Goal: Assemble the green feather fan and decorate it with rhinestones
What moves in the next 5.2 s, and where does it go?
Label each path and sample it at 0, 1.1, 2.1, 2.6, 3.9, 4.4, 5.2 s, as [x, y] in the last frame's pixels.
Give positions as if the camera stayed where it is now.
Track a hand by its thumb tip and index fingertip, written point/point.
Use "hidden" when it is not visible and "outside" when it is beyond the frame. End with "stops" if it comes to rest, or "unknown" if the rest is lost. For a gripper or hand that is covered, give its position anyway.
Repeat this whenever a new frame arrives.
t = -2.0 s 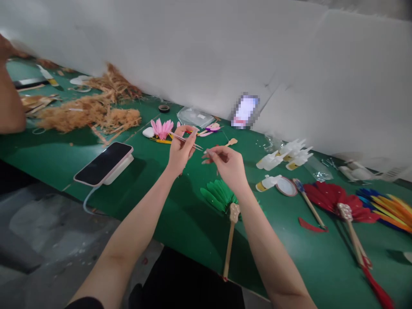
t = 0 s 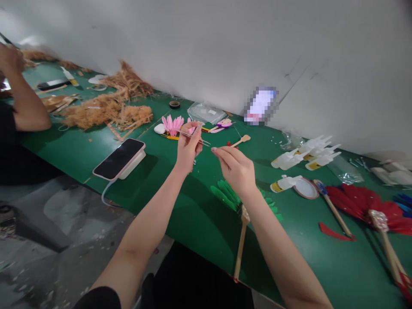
pink tweezers: [196, 139] [210, 147] [198, 152] hidden hidden hidden hidden
left hand: [202, 128]/[200, 127] [222, 146]/[220, 148] [204, 148]/[198, 154] [190, 157]/[185, 157] unknown
right hand: [221, 153]/[209, 152] [226, 144]/[221, 147] [264, 153]/[252, 158] [282, 174]/[273, 175] [319, 177]/[293, 192] unknown

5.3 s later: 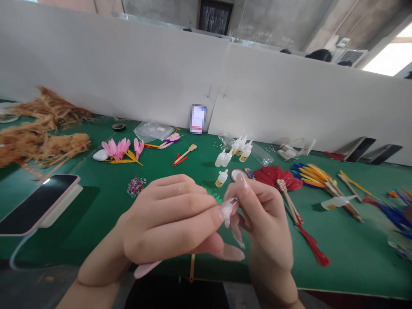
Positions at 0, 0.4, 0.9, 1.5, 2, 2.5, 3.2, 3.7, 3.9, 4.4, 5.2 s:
pink tweezers: [183, 238] [183, 236] [179, 238] [176, 251] [179, 248] [189, 192] [197, 152] [191, 145] [185, 145] [192, 157] [210, 203]
glue bottle with yellow label: [221, 179] [221, 179] [221, 179] [221, 179] [221, 179] [221, 179] [223, 175] [241, 161] [252, 164] [312, 168] [280, 163]
tiny rhinestone: hidden hidden hidden hidden hidden hidden [221, 158] [206, 146] [200, 144] [211, 156] [219, 199]
left hand: [226, 238]/[221, 218] [228, 249]/[227, 223] [223, 264]/[221, 220] [217, 261]/[215, 228] [219, 257]/[216, 228] unknown
right hand: [235, 178]/[227, 213] [234, 188]/[227, 215] [236, 189]/[227, 219] [229, 191]/[222, 224] [228, 189]/[225, 223] [250, 170]/[236, 194] [216, 181]/[224, 181] [234, 158]/[235, 161] [236, 178]/[242, 166] [298, 179]/[312, 153] [285, 166]/[292, 142]

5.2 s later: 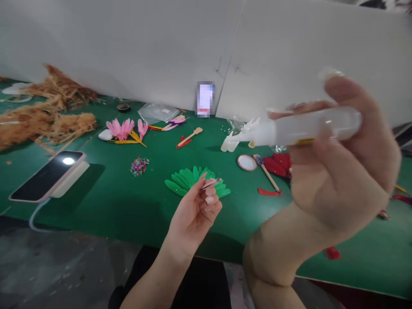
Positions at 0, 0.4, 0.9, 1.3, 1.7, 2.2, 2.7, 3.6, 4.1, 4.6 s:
pink tweezers: [209, 184] [211, 185] [212, 186] [212, 188] [216, 191] [215, 192] [217, 193] [220, 195] stops
glue bottle with yellow label: [303, 128] [270, 158] [266, 164] [276, 168] [274, 173] [266, 175] [288, 171] [283, 173] [279, 175] [278, 177]
tiny rhinestone: [219, 180] [222, 180] [222, 183] [223, 183] [229, 188] [228, 188] [230, 188] [232, 189] stops
left hand: [203, 179]/[208, 184] [203, 180]/[211, 184] [204, 182]/[211, 186] [204, 184]/[210, 187] [206, 186]/[213, 192] [205, 187]/[212, 194] [208, 186]/[215, 192] [213, 188]/[219, 193] stops
right hand: [310, 132]/[330, 85] [331, 105]/[307, 111] [391, 76]/[278, 119] [328, 85]/[307, 133] [313, 93]/[311, 147] [297, 102]/[304, 151] [337, 119]/[322, 150] unknown

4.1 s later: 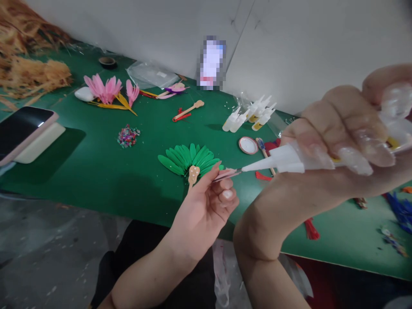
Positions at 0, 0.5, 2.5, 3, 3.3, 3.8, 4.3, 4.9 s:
pink tweezers: [225, 176] [226, 176] [178, 130] [167, 130] [167, 134] [170, 137] [171, 132] [194, 134]
glue bottle with yellow label: [340, 150] [343, 152] [262, 152] [247, 142] [238, 143] [235, 145] stops
left hand: [215, 168]/[224, 174] [215, 168]/[225, 175] [190, 126]/[186, 137] [180, 129]/[175, 140] [180, 133]/[172, 145] [181, 137]/[174, 148] [184, 131]/[180, 143] [202, 134]/[195, 145]

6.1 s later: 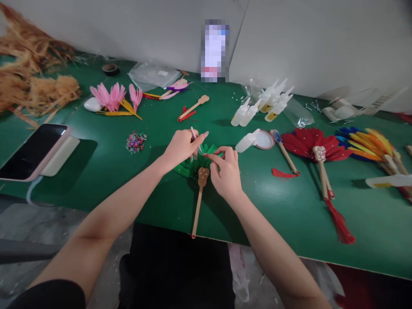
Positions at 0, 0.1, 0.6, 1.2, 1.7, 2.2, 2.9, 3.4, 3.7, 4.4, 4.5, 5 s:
pink tweezers: [196, 141] [196, 141] [195, 140] [194, 139] [192, 137] [185, 129] [162, 115] [164, 116] [165, 117] [165, 116] [166, 116] [178, 123]
left hand: [209, 134]/[197, 150] [208, 134]/[197, 149] [207, 133]/[197, 149] [206, 132]/[196, 148] [203, 130]/[195, 146] [194, 121]/[190, 139] [164, 99]/[168, 118] [167, 102]/[170, 120] [168, 100]/[171, 120] [168, 102]/[171, 120] [168, 102]/[172, 120] [186, 112]/[185, 130]
right hand: [214, 161]/[202, 156] [214, 161]/[202, 156] [212, 162]/[201, 156] [213, 162]/[202, 156] [214, 161]/[203, 157] [215, 160]/[204, 158] [223, 157]/[208, 158] [216, 160]/[203, 158] stops

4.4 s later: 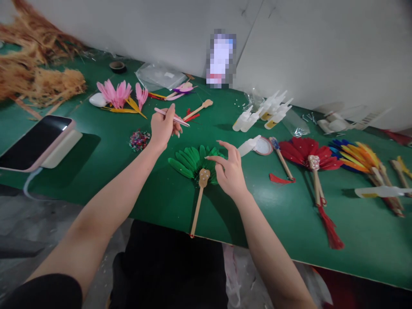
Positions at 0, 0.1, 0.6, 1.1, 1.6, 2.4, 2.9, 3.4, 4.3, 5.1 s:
pink tweezers: [173, 117] [173, 117] [184, 124] [197, 140] [198, 141] [197, 140] [197, 140] [198, 140] [196, 138] [194, 135]
left hand: [176, 103]/[178, 121] [176, 103]/[178, 120] [193, 114]/[190, 131] [205, 136]/[207, 143] [205, 138]/[209, 142] [205, 135]/[208, 142] [205, 135]/[206, 144] [206, 136]/[207, 144] [206, 132]/[206, 141] [203, 130]/[203, 138]
right hand: [219, 162]/[206, 160] [219, 162]/[206, 159] [217, 162]/[205, 159] [217, 162]/[205, 159] [216, 163]/[204, 159] [220, 161]/[208, 158] [212, 161]/[204, 153] [208, 161]/[203, 154] [202, 153]/[202, 155] [207, 152]/[200, 154]

